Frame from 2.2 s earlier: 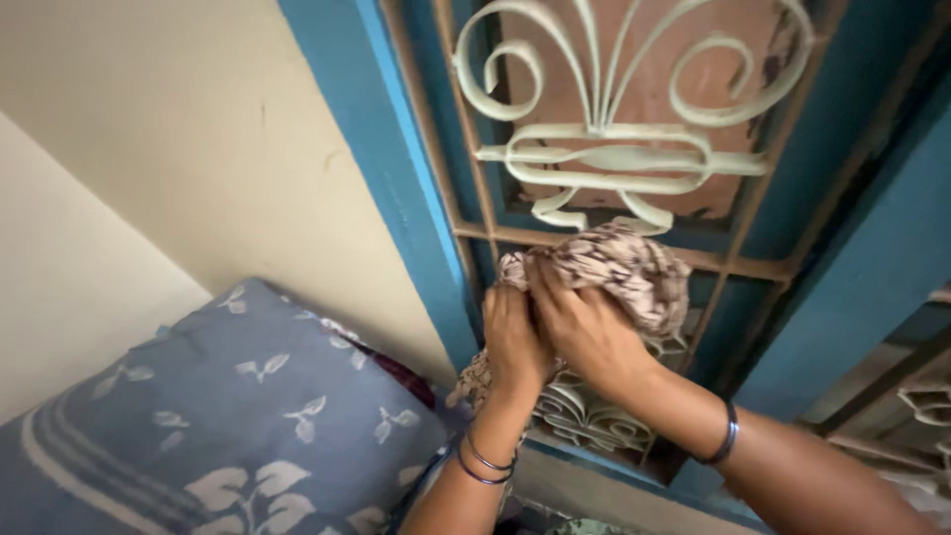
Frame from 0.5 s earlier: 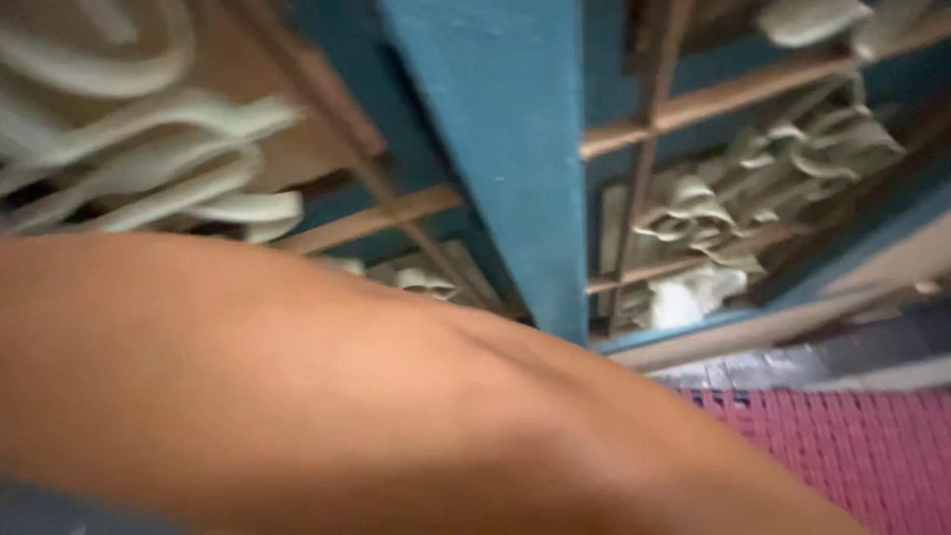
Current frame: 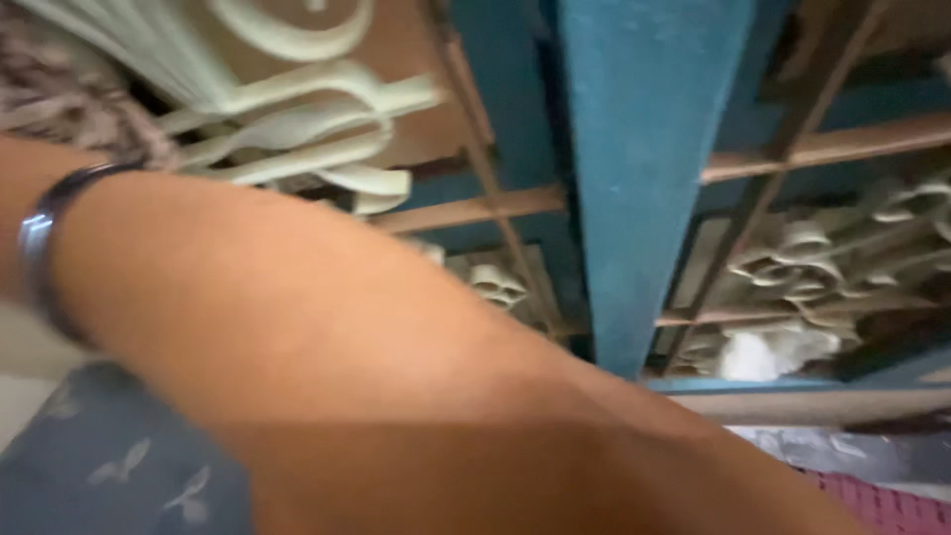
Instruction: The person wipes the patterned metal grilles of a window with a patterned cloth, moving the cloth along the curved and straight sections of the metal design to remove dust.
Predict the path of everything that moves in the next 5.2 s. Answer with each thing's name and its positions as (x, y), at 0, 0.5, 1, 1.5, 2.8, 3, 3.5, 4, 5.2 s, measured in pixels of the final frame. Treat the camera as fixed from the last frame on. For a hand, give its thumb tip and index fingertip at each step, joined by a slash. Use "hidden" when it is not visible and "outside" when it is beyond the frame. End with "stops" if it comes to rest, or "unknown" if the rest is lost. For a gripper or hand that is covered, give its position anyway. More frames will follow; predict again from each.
beige and brown floral cloth: (74, 101) (366, 288) (152, 95) (307, 257) (385, 361) (407, 328) (439, 319) (420, 315) (398, 376)
left hand: (269, 199)/(248, 193) (238, 166)/(217, 153) (216, 156)/(110, 127) (237, 290)/(187, 278) (360, 261)/(346, 235) (379, 295)/(361, 262) (374, 229)/(354, 184) (317, 227)/(298, 217) (315, 223)/(296, 200)
right hand: (1, 171)/outside (115, 144)/(48, 90) (165, 227)/(31, 173) (382, 277)/(362, 236) (424, 266)/(427, 252) (482, 195)/(476, 187) (423, 216)/(418, 160) (393, 219)/(378, 153) (354, 226)/(312, 162)

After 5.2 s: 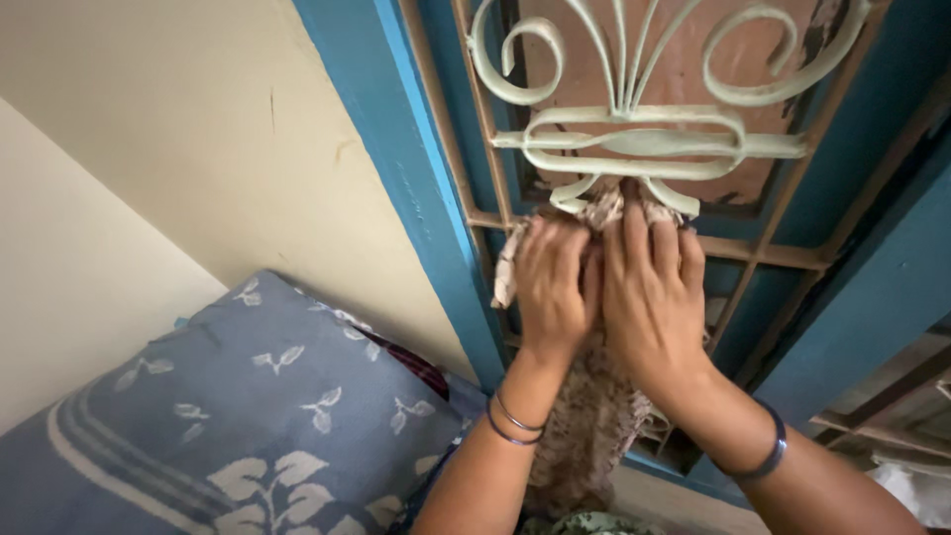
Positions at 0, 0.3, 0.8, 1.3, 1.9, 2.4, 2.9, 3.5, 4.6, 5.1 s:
beige and brown floral cloth: (591, 386) (581, 359) (582, 351) (579, 375) (581, 384) (579, 374) (581, 376) (626, 357) (740, 363) (880, 307)
left hand: (590, 247)/(584, 227) (586, 216)/(574, 208) (580, 248)/(573, 218) (577, 238)/(571, 228) (575, 304)/(552, 267) (550, 295)/(548, 284) (562, 284)/(555, 281) (570, 294)/(564, 287) (773, 244)/(756, 233) (883, 208)/(923, 137)
right hand: (611, 262)/(616, 208) (608, 246)/(617, 204) (598, 302)/(640, 264) (609, 302)/(633, 290) (606, 336)/(613, 307) (610, 343)/(613, 307) (601, 286)/(620, 253) (705, 295)/(689, 280) (820, 263)/(871, 221) outside

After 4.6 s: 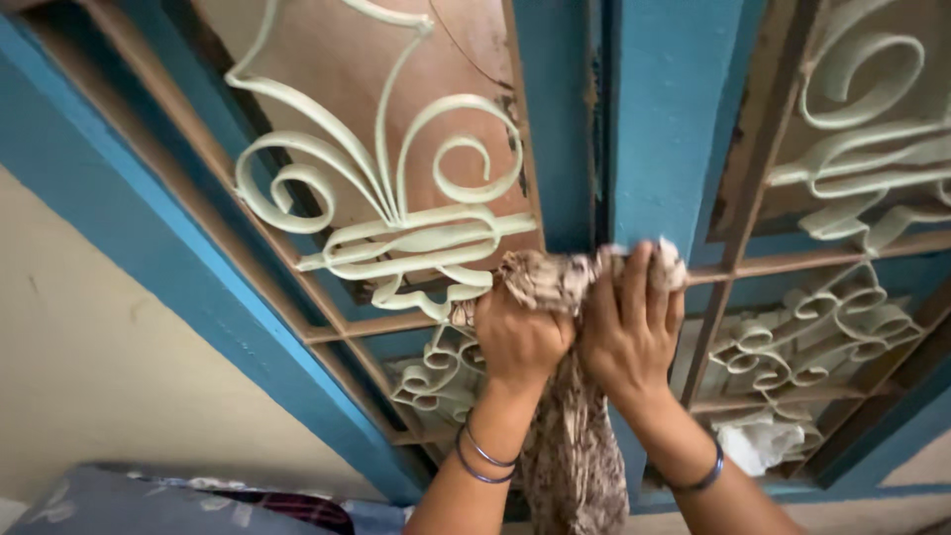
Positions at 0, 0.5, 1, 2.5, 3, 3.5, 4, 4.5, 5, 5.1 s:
beige and brown floral cloth: (572, 394) (606, 328) (649, 312) (595, 392) (594, 407) (587, 393) (579, 441) (581, 443) (586, 436) (586, 437)
left hand: (557, 286)/(544, 280) (588, 249)/(578, 199) (608, 240)/(609, 162) (594, 339)/(577, 301) (593, 391)/(593, 356) (586, 387)/(600, 356) (578, 399)/(587, 377) (579, 397)/(586, 372) (585, 397)/(591, 365) (585, 396)/(593, 365)
right hand: (593, 290)/(608, 249) (632, 49)/outside outside (605, 273)/(594, 231) (607, 376)/(639, 343) (595, 347)/(637, 310) (607, 375)/(631, 349) stops

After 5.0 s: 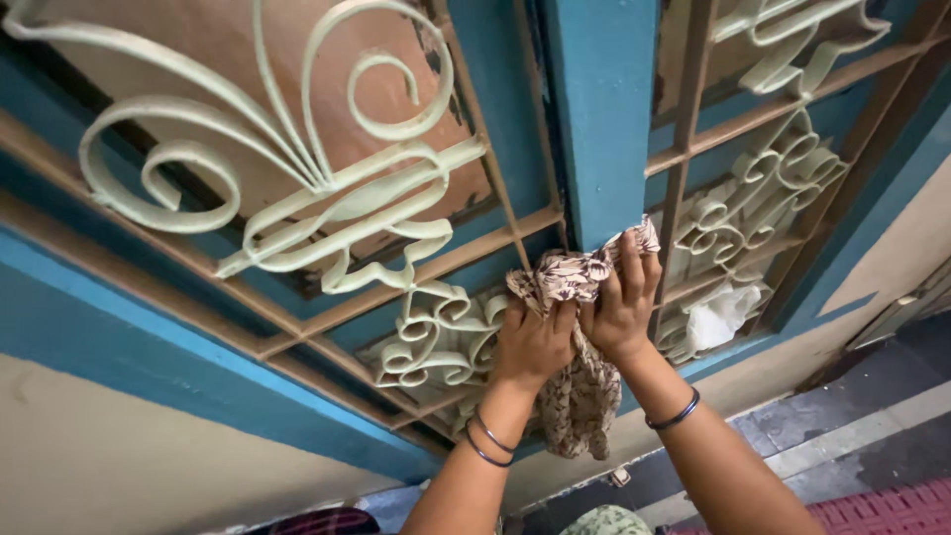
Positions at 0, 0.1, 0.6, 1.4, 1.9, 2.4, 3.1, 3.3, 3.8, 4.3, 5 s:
beige and brown floral cloth: (580, 345) (580, 345) (588, 356) (586, 343) (571, 289) (671, 274) (941, 118) (884, 160) (838, 130) (863, 145) (891, 136)
left hand: (571, 308)/(570, 276) (571, 307)/(572, 275) (577, 313)/(580, 284) (576, 311)/(572, 283) (580, 285)/(575, 260) (649, 254)/(631, 232) (838, 105)/(818, 101) (826, 86)/(812, 84) (793, 104)/(794, 89) (828, 108)/(824, 83) (820, 107)/(830, 68)
right hand: (587, 281)/(603, 253) (586, 281)/(604, 253) (594, 289)/(608, 256) (605, 293)/(612, 274) (650, 277)/(641, 255) (815, 215)/(845, 175) outside (888, 90)/(901, 56) (869, 59)/(850, 43) (895, 86)/(894, 51) outside

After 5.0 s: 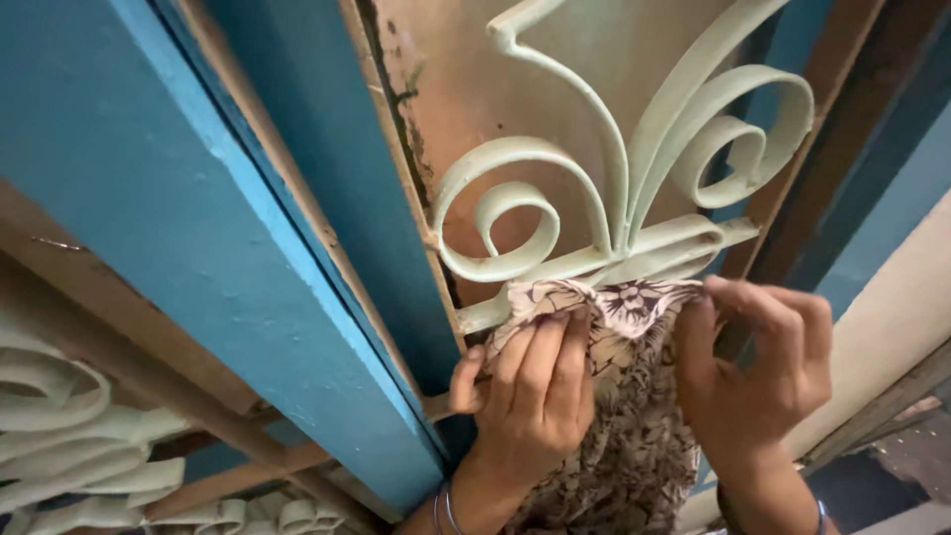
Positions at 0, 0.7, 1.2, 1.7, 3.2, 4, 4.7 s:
beige and brown floral cloth: (632, 401) (633, 380) (593, 340) (608, 350) (554, 347) (571, 383) (610, 402)
left hand: (575, 348)/(577, 315) (629, 343)/(608, 321) (567, 334)/(541, 318) (567, 329)/(538, 312) (533, 335)/(512, 324) (537, 306)/(524, 287) (581, 316)/(574, 289)
right hand: (703, 295)/(719, 284) (669, 322)/(673, 263) (630, 327)/(648, 266) (656, 324)/(659, 265) (590, 316)/(579, 294) (567, 298)/(570, 279) (621, 296)/(630, 265)

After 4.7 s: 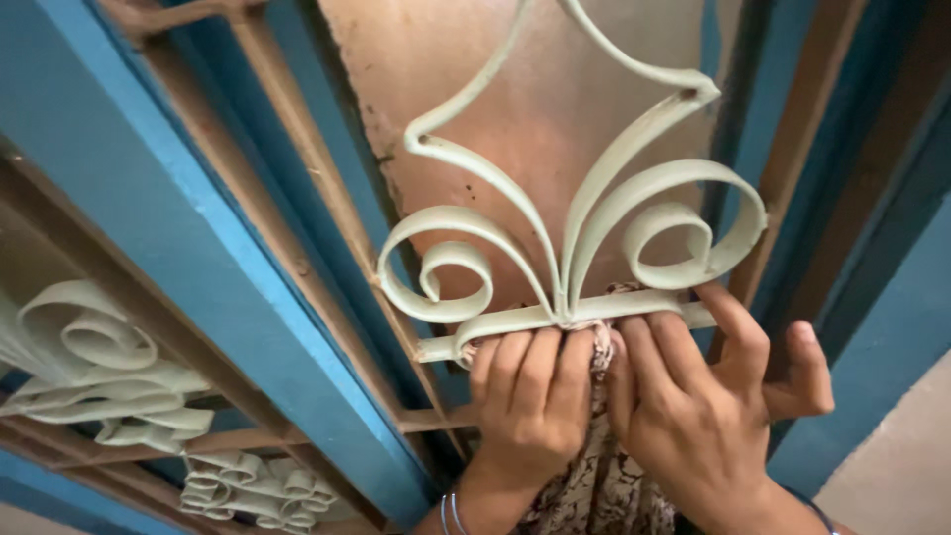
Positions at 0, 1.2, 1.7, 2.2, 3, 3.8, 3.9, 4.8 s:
beige and brown floral cloth: (597, 446) (588, 418) (561, 429) (566, 435) (562, 417) (586, 421) (582, 425) (693, 452)
left hand: (583, 359)/(578, 333) (495, 333)/(495, 328) (529, 331)/(517, 290) (523, 339)/(518, 306) (508, 309)/(487, 287) (484, 332)/(474, 317) (501, 335)/(485, 317) (638, 389)/(655, 370)
right hand: (626, 347)/(640, 320) (681, 350)/(668, 331) (578, 336)/(579, 288) (593, 352)/(584, 307) (595, 306)/(603, 274) (647, 313)/(641, 293) (634, 312)/(635, 288) (752, 297)/(756, 297)

